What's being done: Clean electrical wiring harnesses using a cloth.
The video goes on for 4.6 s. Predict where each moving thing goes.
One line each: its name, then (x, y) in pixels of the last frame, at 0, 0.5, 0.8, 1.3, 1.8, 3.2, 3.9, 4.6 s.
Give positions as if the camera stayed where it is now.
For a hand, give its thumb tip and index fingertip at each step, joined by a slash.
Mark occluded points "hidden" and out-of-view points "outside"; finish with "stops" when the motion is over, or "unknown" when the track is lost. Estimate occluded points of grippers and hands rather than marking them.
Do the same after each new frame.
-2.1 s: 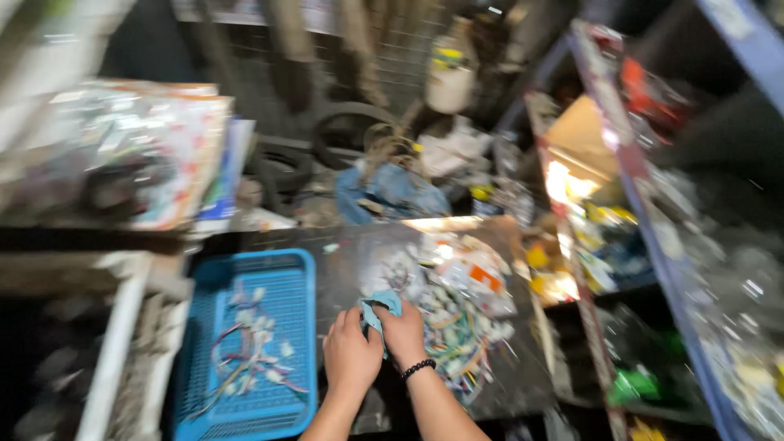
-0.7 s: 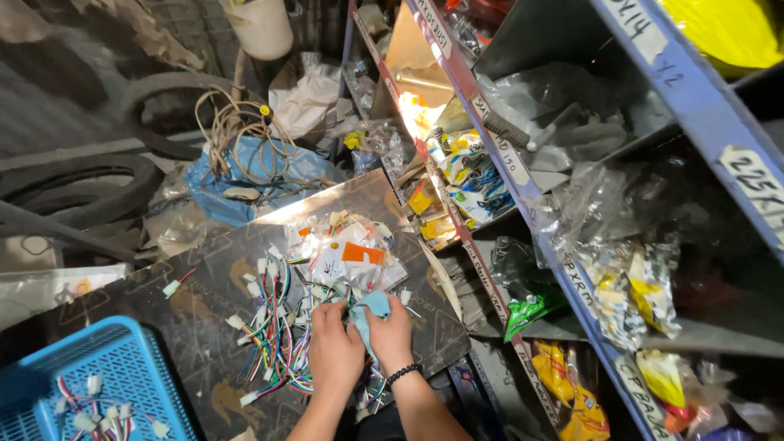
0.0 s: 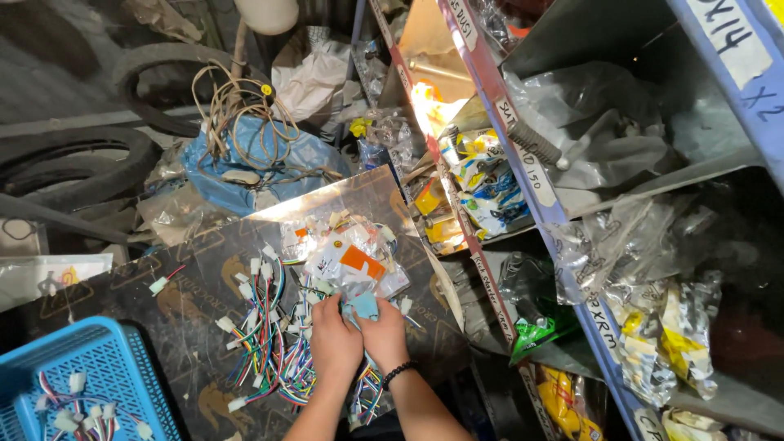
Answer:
light blue cloth: (363, 306) (349, 311) (349, 312) (365, 322) (361, 321) (364, 312) (386, 315) (383, 326)
packaged wiring harness with white and orange card: (355, 262) (355, 262) (355, 262) (355, 262) (355, 262) (353, 267) (365, 264) (351, 282)
small wire harness with white connector: (342, 301) (338, 303) (335, 304) (330, 305) (326, 298) (326, 307) (332, 309) hidden
left hand: (346, 319)/(338, 296) (331, 325)/(340, 301) (333, 322)/(338, 306) (333, 316)/(329, 303) (329, 316)/(325, 302) (328, 315)/(323, 312) (338, 323)/(325, 317) (341, 312)/(344, 302)
right hand: (355, 314)/(361, 307) (350, 324)/(346, 313) (350, 326)/(344, 314) (384, 299)/(363, 299) (376, 299)/(370, 298) (374, 296)/(369, 291) (396, 295)/(392, 295) (389, 305)/(389, 314)

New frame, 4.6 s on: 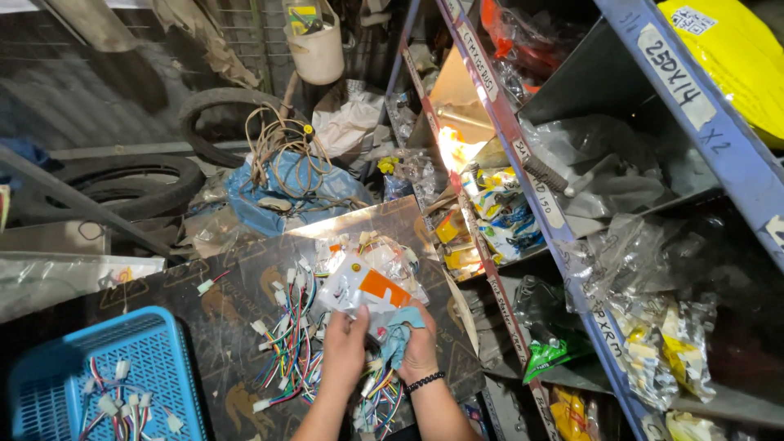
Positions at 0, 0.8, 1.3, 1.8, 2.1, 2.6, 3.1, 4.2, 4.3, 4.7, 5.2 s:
light blue cloth: (399, 331) (360, 333) (323, 342) (282, 356) (293, 363) (251, 391) (214, 411) (202, 414) outside outside outside
packaged wiring harness with white and orange card: (371, 292) (363, 312) (324, 322) (292, 340) (284, 351) (256, 372) (222, 404) (222, 383) (218, 377) (224, 379) (219, 389)
left hand: (363, 313)/(365, 306) (344, 333)/(349, 320) (319, 343)/(322, 314) (294, 360)/(304, 331) (277, 372)/(285, 343) (242, 405)/(257, 374) (208, 435)/(230, 396) (201, 407)/(219, 378) (187, 416)/(210, 377) (192, 420)/(217, 378) (178, 428)/(227, 392)
right hand: (406, 312)/(405, 319) (359, 335)/(357, 320) (316, 372)/(309, 336) (289, 388)/(284, 343) (287, 388)/(305, 337) (247, 424)/(262, 364) outside/(220, 385) outside/(203, 376) outside outside outside

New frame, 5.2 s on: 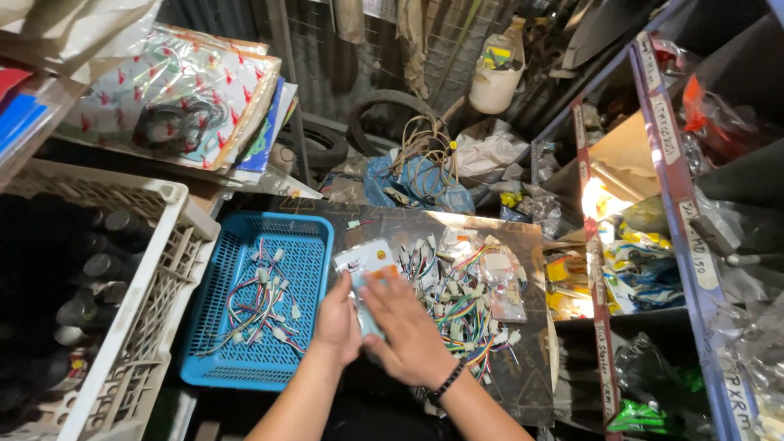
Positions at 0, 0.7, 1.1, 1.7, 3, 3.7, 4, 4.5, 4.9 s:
light blue cloth: (368, 312) (377, 292) (383, 301) (383, 307) (387, 278) (381, 283) (395, 284) (386, 290) (403, 285)
packaged wiring harness with white and orange card: (369, 269) (385, 269) (388, 268) (383, 268) (375, 259) (378, 263) (376, 265) (368, 271) (391, 275)
left hand: (344, 273)/(377, 273) (370, 276)/(394, 268) (371, 273)/(402, 273) (361, 273)/(390, 274) (361, 260)/(390, 255) (361, 268)/(383, 263) (348, 266)/(367, 265) (342, 269)/(382, 262) (365, 279)/(395, 275)
right hand: (361, 336)/(361, 288) (367, 315)/(371, 267) (372, 321)/(383, 271) (368, 332)/(378, 280) (369, 299)/(397, 253) (365, 308)/(384, 259) (343, 340)/(357, 284) (369, 328)/(380, 281) (358, 326)/(372, 274)

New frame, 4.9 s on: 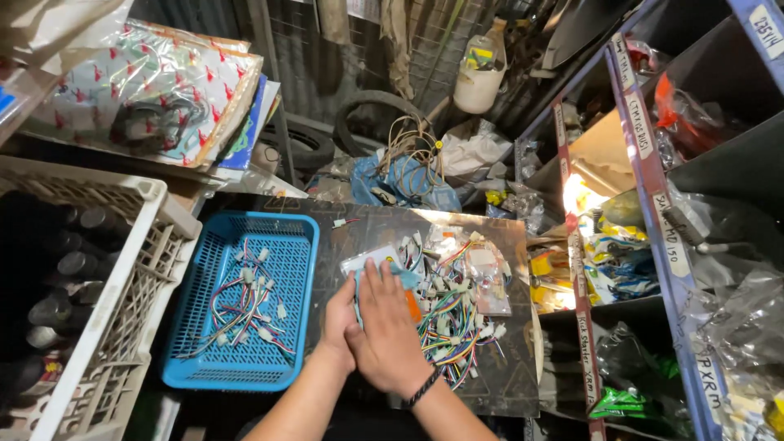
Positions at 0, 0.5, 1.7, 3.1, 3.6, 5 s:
light blue cloth: (390, 281) (378, 285) (380, 286) (375, 244) (385, 248) (379, 281)
packaged wiring harness with white and orange card: (377, 272) (365, 265) (362, 263) (365, 267) (366, 272) (358, 254)
left hand: (352, 277)/(382, 272) (344, 270)/(382, 273) (336, 259)/(366, 252) (344, 266)/(383, 264) (342, 256)/(371, 238) (347, 255)/(366, 263)
right hand: (346, 323)/(359, 271) (358, 318)/(374, 268) (354, 325)/(371, 274) (348, 276)/(351, 239) (386, 265)/(397, 232) (369, 320)/(371, 284)

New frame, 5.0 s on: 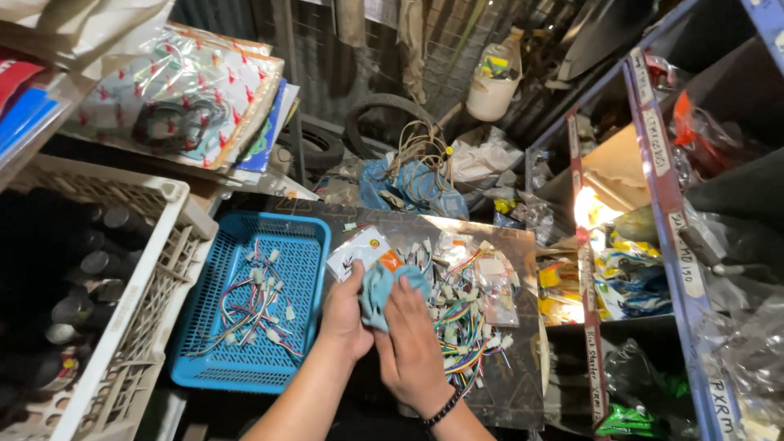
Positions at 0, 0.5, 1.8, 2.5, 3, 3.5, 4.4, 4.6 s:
light blue cloth: (387, 292) (387, 262) (384, 259) (391, 268) (390, 276) (384, 272) (378, 278) (390, 274)
left hand: (355, 263)/(374, 273) (373, 276)/(394, 269) (371, 274)/(393, 265) (362, 268)/(396, 267) (351, 268)/(386, 260) (352, 271)/(385, 263) (344, 265)/(376, 263) (350, 259)/(388, 248)
right hand: (376, 331)/(379, 295) (389, 294)/(388, 255) (383, 291)/(386, 250) (388, 294)/(391, 264) (385, 297)/(398, 267) (379, 297)/(388, 256) (361, 318)/(365, 275) (387, 295)/(400, 256)

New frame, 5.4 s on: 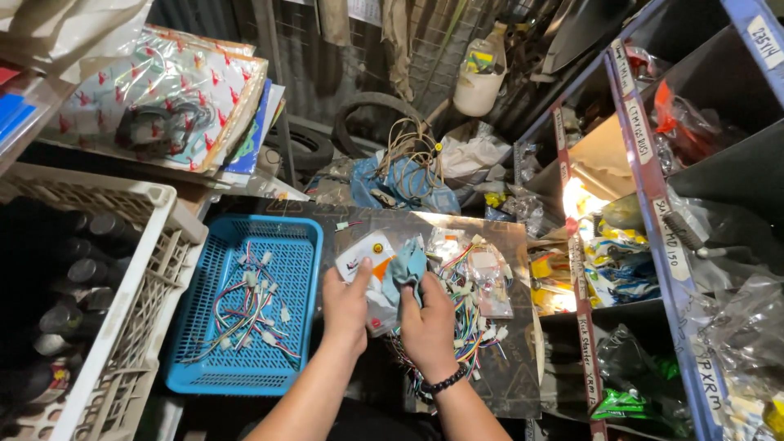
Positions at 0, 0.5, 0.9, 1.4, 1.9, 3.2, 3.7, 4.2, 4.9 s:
light blue cloth: (405, 269) (403, 287) (362, 292) (372, 253) (361, 277) (348, 289) (366, 274) (364, 256) (345, 280)
packaged wiring harness with white and orange card: (371, 276) (365, 269) (367, 263) (382, 265) (365, 267) (357, 264) (359, 264) (371, 264) (357, 263)
left hand: (365, 266)/(362, 264) (342, 255)/(391, 252) (329, 254)/(397, 252) (347, 263)/(407, 260) (327, 258)/(402, 263) (310, 254)/(389, 255) (319, 257)/(388, 253) (337, 263)/(391, 259) (313, 254)/(378, 248)
right hand: (406, 293)/(401, 278) (405, 301)/(399, 288) (360, 331)/(350, 299) (371, 296)/(363, 272) (360, 327)/(357, 305) (345, 362)/(344, 315) (348, 340)/(358, 296) (345, 326)/(359, 270) (346, 349)/(339, 305)

